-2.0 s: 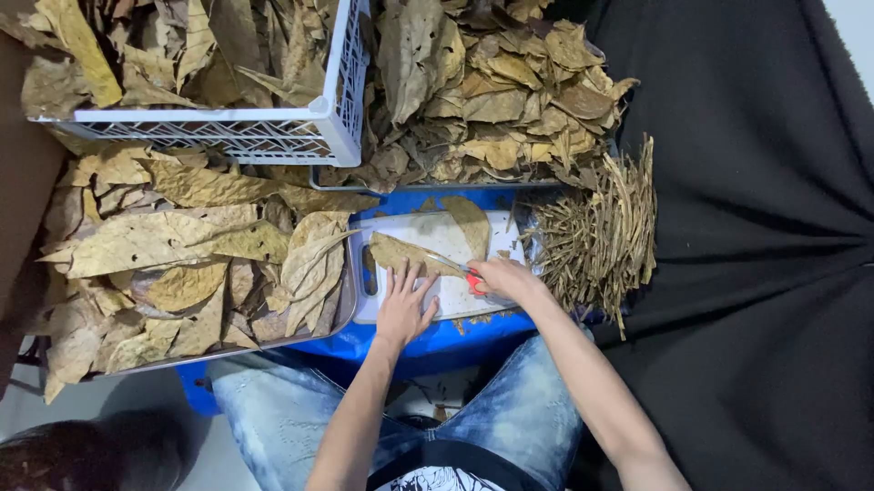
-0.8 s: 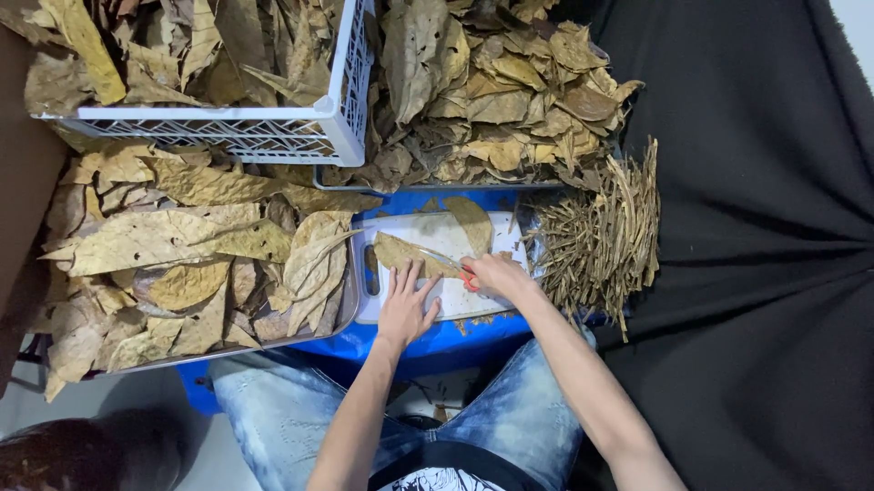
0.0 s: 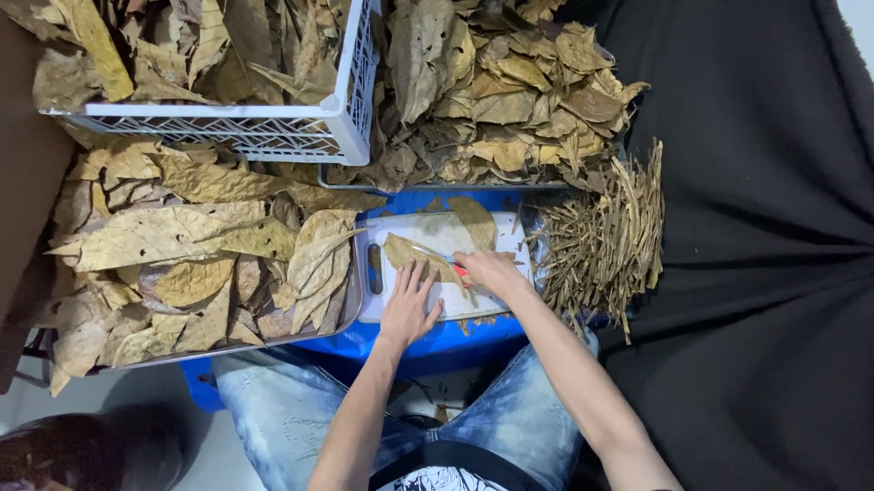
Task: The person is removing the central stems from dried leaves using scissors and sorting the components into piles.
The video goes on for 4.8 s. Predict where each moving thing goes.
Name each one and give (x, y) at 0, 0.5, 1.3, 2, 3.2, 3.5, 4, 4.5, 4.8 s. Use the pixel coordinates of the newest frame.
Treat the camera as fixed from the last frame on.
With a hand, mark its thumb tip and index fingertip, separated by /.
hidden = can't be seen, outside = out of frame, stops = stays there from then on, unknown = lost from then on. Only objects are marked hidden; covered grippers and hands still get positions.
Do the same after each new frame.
red-handled scissors: (455, 266) (453, 267) (448, 267) (445, 266) (446, 258) (446, 257) (442, 253) (461, 258) (461, 258)
tan triangular leaf half: (417, 261) (419, 262) (423, 265) (426, 269) (438, 276) stops
thin leaf stem: hidden hidden (469, 298) (469, 298) (464, 309) (462, 309) (465, 319) (545, 203) (639, 185)
right hand: (466, 275)/(457, 260) (465, 276)/(456, 260) (459, 273)/(447, 256) (454, 274)/(448, 260) (456, 267)/(451, 243) (457, 265)/(449, 250) (443, 277)/(446, 266) (546, 231)/(543, 226) (629, 218)/(633, 208)

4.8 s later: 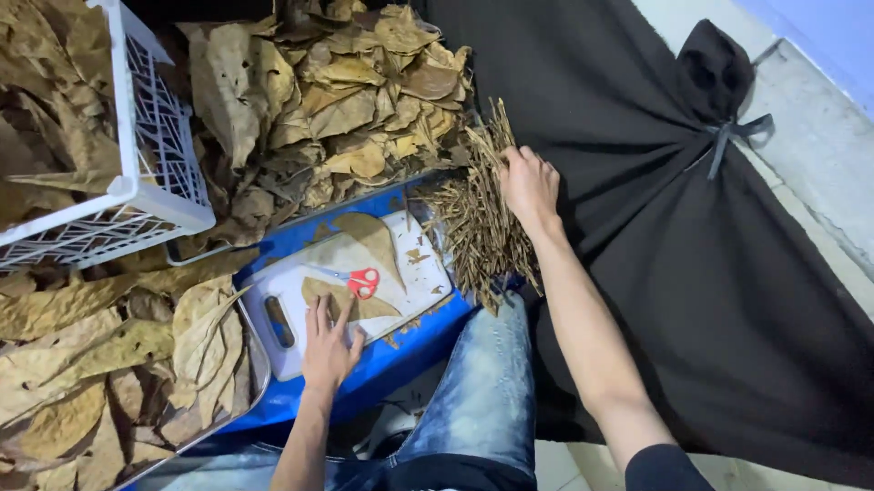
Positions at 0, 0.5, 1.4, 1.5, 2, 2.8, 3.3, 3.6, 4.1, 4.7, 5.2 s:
curved olive-tan leaf half: (374, 240) (367, 233) (326, 299) (327, 298) (346, 302) (201, 323) (176, 320) (197, 354) stops
rounded tan-brown leaf: hidden hidden hidden hidden hidden hidden hidden hidden hidden (359, 252) (326, 307)
left hand: (358, 330)/(353, 296) (359, 333)/(340, 303) (337, 327)/(339, 305) (338, 324)/(341, 304) (333, 316)/(334, 301) (222, 364)/(200, 333) (217, 356)/(197, 324) (277, 290)/(275, 255) (353, 218)/(326, 181) (286, 279)/(285, 246) (363, 336)/(347, 309)
right hand: (503, 172)/(504, 161) (382, 266)/(379, 253) (358, 304)/(364, 280) (359, 314)/(362, 285) (367, 312)/(359, 290) (251, 351)/(230, 331) (290, 302)/(275, 290) (353, 163)/(349, 137) (337, 136)/(322, 121) (389, 298)/(376, 296) (389, 282)/(364, 280)

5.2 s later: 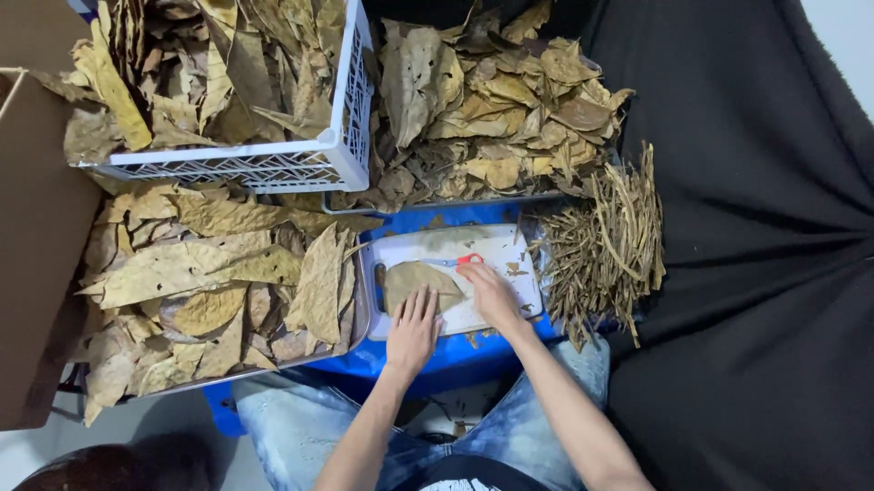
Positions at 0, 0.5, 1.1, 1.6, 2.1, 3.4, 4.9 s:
red-handled scissors: (460, 262) (467, 263) (481, 286) (463, 295) (458, 291) (475, 295) (459, 297)
rounded tan-brown leaf: (418, 284) (415, 288) (415, 282) (414, 284) (413, 285) (416, 254) (413, 255)
left hand: (440, 320)/(435, 291) (447, 307)/(436, 282) (445, 306)/(438, 273) (444, 307)/(440, 275) (444, 308)/(441, 276) (441, 311)/(435, 282) (440, 313)/(429, 286)
right hand: (477, 281)/(456, 271) (471, 274)/(473, 261) (486, 299)/(485, 293) (463, 313)/(471, 302) (458, 309)/(469, 299) (478, 312)/(481, 306) (468, 314)/(469, 304)

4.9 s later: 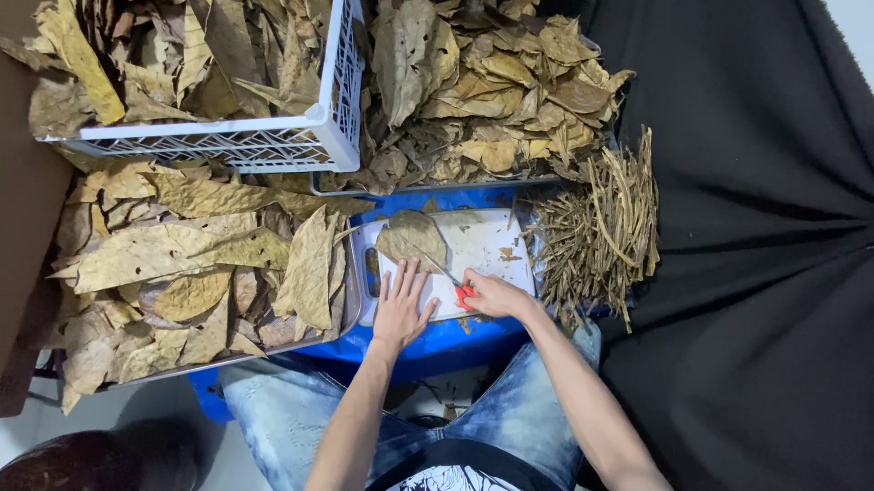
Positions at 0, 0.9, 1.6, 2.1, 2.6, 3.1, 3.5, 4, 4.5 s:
rounded tan-brown leaf: (411, 241) (414, 243) (417, 245) (421, 250) (421, 249) (423, 250) (424, 252) (425, 255) (426, 259)

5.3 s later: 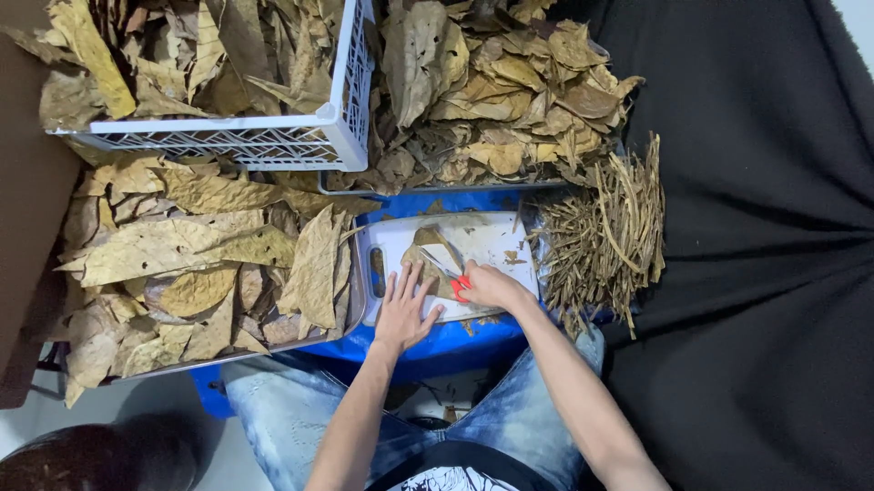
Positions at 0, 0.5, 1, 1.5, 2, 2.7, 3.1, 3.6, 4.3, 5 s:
red-handled scissors: (455, 278) (452, 275) (472, 289) (438, 262) (462, 249) (487, 292) (478, 286) (479, 285) (472, 281) (466, 280)
brown half-oval leaf piece: (440, 240) (440, 240) (442, 250) (454, 246) (481, 233) (475, 238) stops
right hand: (460, 295)/(472, 282) (460, 289)/(468, 262) (481, 306)/(494, 305) (444, 278)/(438, 255) (465, 265)/(464, 245) (495, 310)/(495, 300) (485, 301)/(484, 289) (490, 299)/(488, 288) (480, 295)/(480, 285) (475, 294)/(475, 283)

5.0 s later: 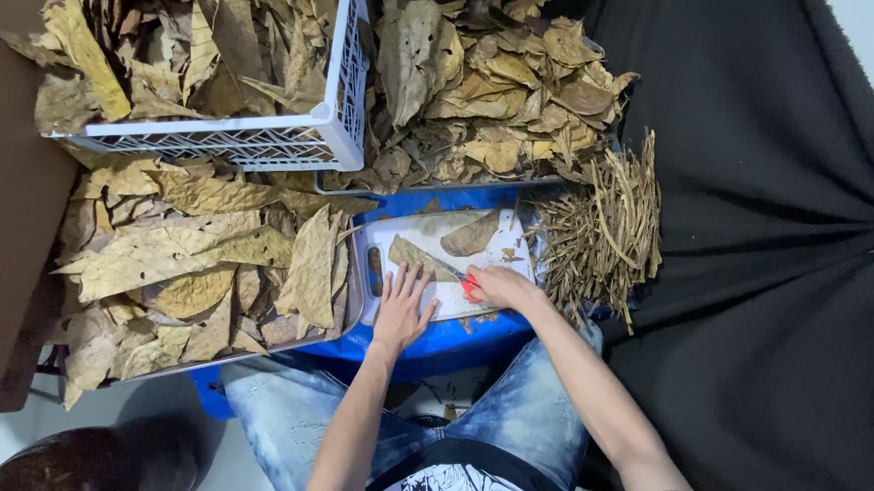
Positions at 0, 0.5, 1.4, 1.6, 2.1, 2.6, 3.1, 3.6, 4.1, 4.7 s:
red-handled scissors: (464, 278) (459, 279) (452, 279) (451, 278) (451, 275) (447, 274) (447, 268) (456, 265) (437, 278) (441, 277)
rounded tan-brown leaf: (415, 258) (417, 260) (416, 262) (418, 263) (421, 266) (423, 269) (423, 276) (412, 278) stops
thin leaf stem: hidden hidden hidden hidden hidden hidden hidden hidden (430, 279) (514, 215)
left hand: (439, 301)/(430, 275) (437, 302)/(431, 273) (439, 302)/(434, 273) (439, 303)/(436, 277) (439, 304)/(430, 271) (441, 306)/(433, 273) (438, 303)/(421, 276) (434, 298)/(412, 273) (434, 300)/(435, 276) (434, 300)/(429, 277)
right hand: (473, 292)/(473, 281) (466, 292)/(469, 282) (463, 291)/(466, 284) (462, 291)/(466, 279) (459, 287)/(463, 277) (456, 287)/(462, 274) (456, 278)/(454, 260) (465, 277)/(460, 264) (449, 290)/(453, 270) (486, 247)/(491, 247)

